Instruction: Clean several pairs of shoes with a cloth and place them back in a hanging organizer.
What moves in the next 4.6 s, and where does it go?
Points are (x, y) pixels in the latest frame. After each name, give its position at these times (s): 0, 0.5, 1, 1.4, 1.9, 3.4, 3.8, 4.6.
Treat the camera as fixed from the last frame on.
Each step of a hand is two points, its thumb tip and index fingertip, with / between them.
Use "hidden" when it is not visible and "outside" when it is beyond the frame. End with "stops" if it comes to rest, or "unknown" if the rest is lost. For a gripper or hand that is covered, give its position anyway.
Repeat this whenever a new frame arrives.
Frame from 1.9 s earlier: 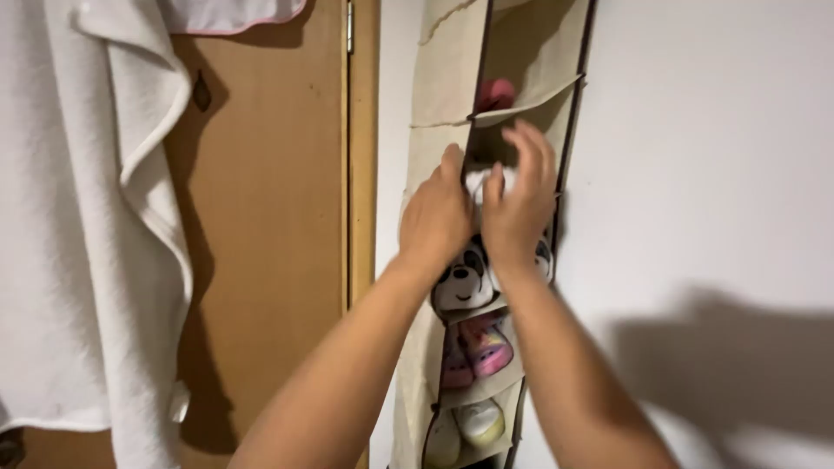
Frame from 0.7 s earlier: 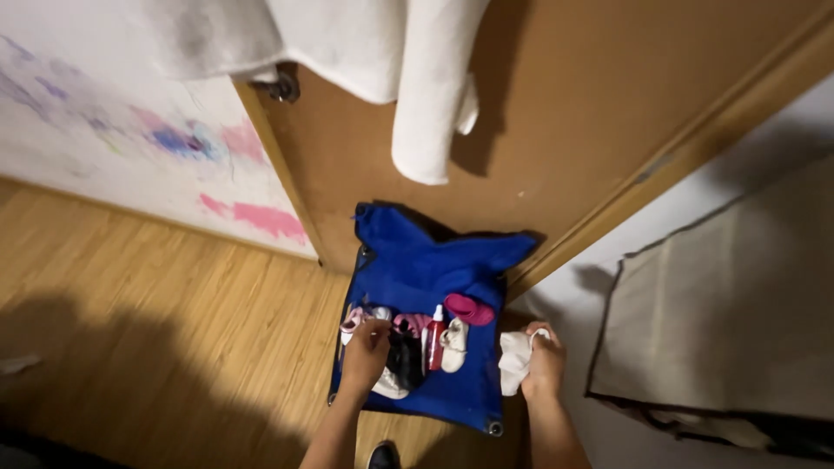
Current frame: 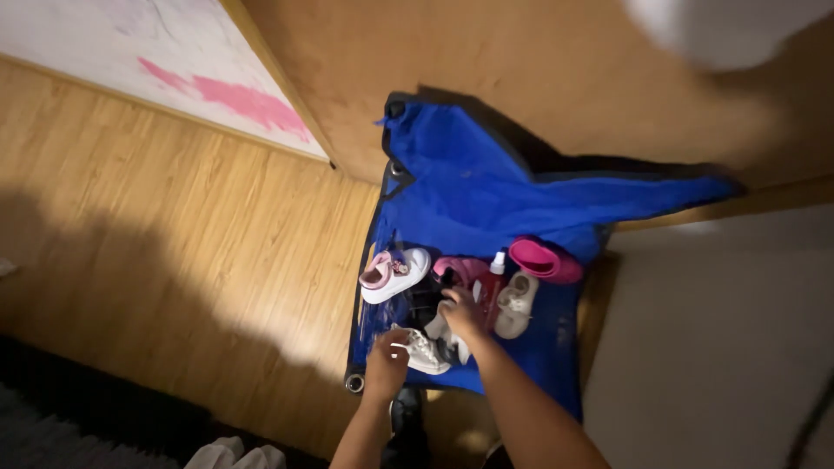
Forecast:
white cleaning cloth: (443, 328) (440, 294) (505, 422) outside hidden hidden outside hidden
pink velcro sneaker: (460, 271) (459, 261) (478, 335) outside outside hidden hidden outside
left hand: (400, 348)/(404, 332) (401, 349)/(403, 334) (435, 324)/(481, 312) outside/(634, 388) outside unknown
right hand: (441, 304)/(444, 290) (446, 274)/(445, 265) (494, 402)/(488, 394) outside unknown

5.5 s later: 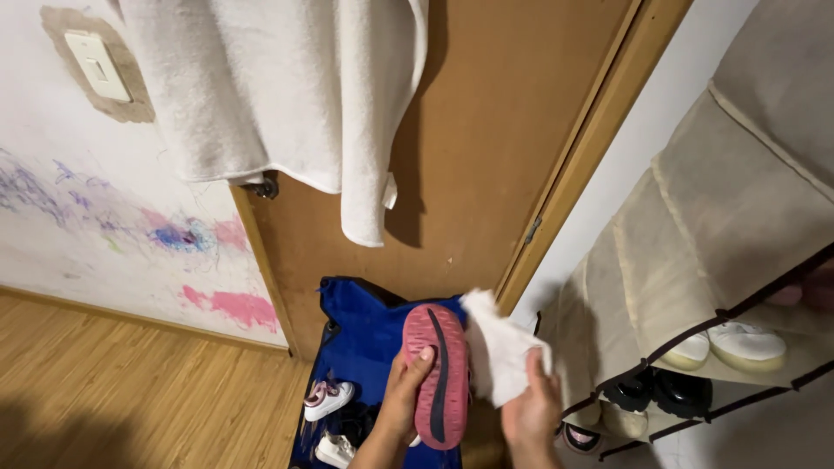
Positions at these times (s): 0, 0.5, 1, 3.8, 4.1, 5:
white cleaning cloth: (500, 352) (496, 372) (518, 389) hidden hidden (517, 336)
pink velcro sneaker: (435, 375) (430, 371) (465, 387) (495, 389) (499, 393) (450, 393)
left hand: (429, 351)/(445, 341) (400, 352)/(407, 322) (405, 356)/(449, 326) (430, 380)/(476, 330) (439, 382)/(471, 327) (415, 348)/(457, 351)
right hand: (526, 355)/(508, 336) (525, 405)/(522, 382) (503, 416)/(509, 395) unknown

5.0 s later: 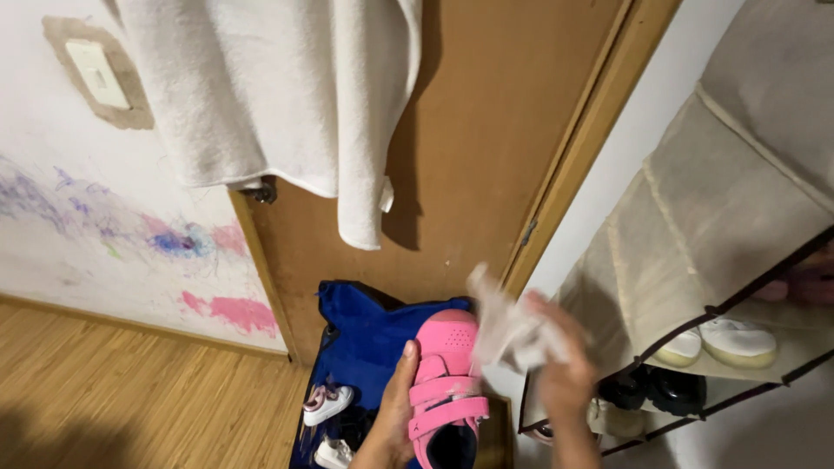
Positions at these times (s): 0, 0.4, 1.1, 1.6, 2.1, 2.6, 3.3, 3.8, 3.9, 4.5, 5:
white cleaning cloth: (511, 331) (487, 415) outside outside outside outside outside outside outside outside (565, 307)
pink velcro sneaker: (446, 388) (436, 315) (682, 370) outside hidden hidden outside outside outside hidden hidden
left hand: (411, 344)/(453, 347) (406, 316)/(410, 285) (677, 397)/(688, 401) (775, 376)/outside outside outside outside outside outside outside (549, 258)/(537, 271)
right hand: (533, 339)/(521, 315) (530, 412)/(531, 371) outside/(712, 441) outside outside unknown

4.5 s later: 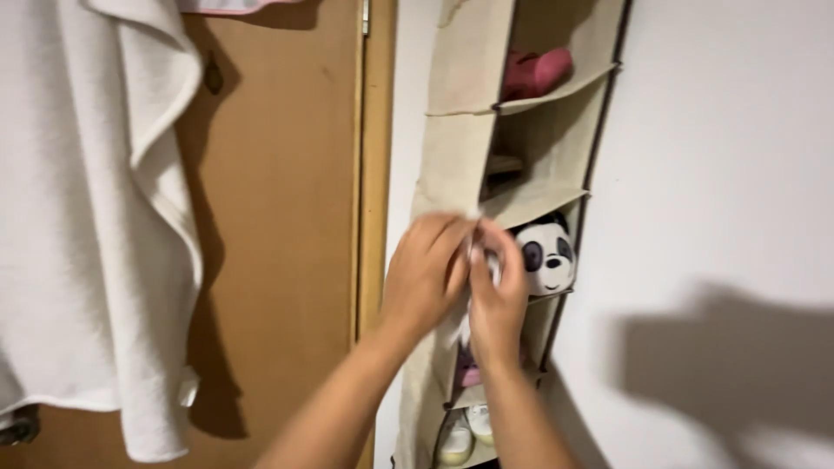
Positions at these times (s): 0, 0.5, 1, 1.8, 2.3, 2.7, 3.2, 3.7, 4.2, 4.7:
white cleaning cloth: (469, 280) (327, 443) outside outside outside outside outside outside outside outside
left hand: (466, 249)/(467, 220) (285, 402)/(282, 418) outside outside outside outside outside outside outside outside
right hand: (475, 249)/(484, 224) (354, 417)/(362, 400) outside outside outside outside outside outside outside outside

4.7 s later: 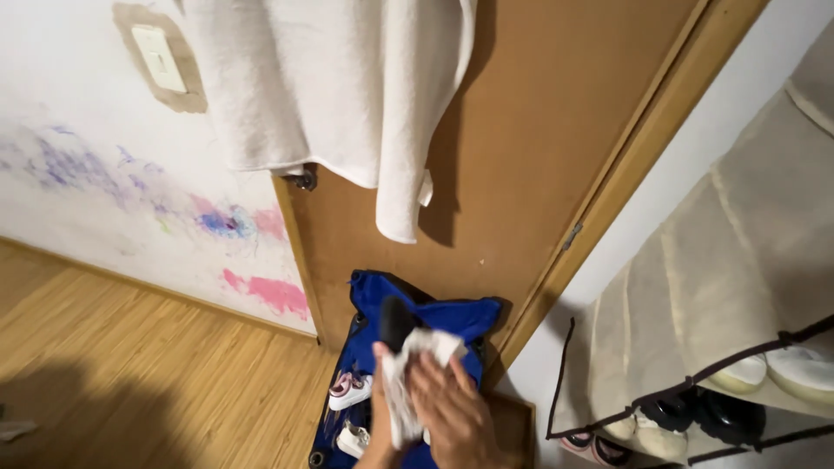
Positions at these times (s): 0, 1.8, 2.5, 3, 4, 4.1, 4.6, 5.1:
white cleaning cloth: (414, 371) (447, 414) (376, 422) (495, 424) (503, 443) (523, 419) (482, 427) (534, 402)
black velcro sneaker: (400, 328) (394, 344) (404, 350) (402, 359) (429, 373) (428, 370) (439, 371) (448, 387)
left hand: (380, 355)/(413, 344) (368, 357)/(387, 329) (356, 388)/(391, 358) (341, 368)/(381, 334) (374, 383)/(414, 345) (377, 385)/(412, 344) (407, 396)/(422, 342) (399, 382)/(438, 349)
right hand: (439, 405)/(426, 385) outside/(557, 432) (405, 451)/(392, 428) (514, 406)/(494, 378) (504, 404)/(511, 388) (460, 431)/(470, 411) (444, 406)/(467, 391) (536, 355)/(543, 357)

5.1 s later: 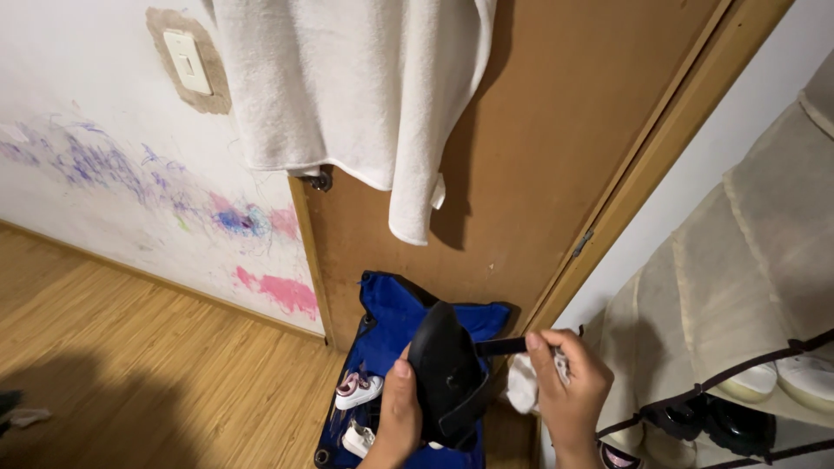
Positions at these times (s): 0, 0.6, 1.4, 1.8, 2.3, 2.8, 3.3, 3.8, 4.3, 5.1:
white cleaning cloth: (528, 382) (463, 443) (545, 453) outside outside hidden hidden hidden hidden outside
black velcro sneaker: (447, 373) (432, 362) (511, 355) (690, 402) outside hidden hidden hidden hidden hidden
left hand: (400, 360)/(438, 333) (391, 362)/(423, 324) (517, 385)/(512, 390) (646, 385)/(634, 339) outside outside outside outside outside outside
right hand: (531, 338)/(537, 340) (446, 409)/(455, 387) (563, 421)/(574, 386) outside/(781, 450) outside unknown

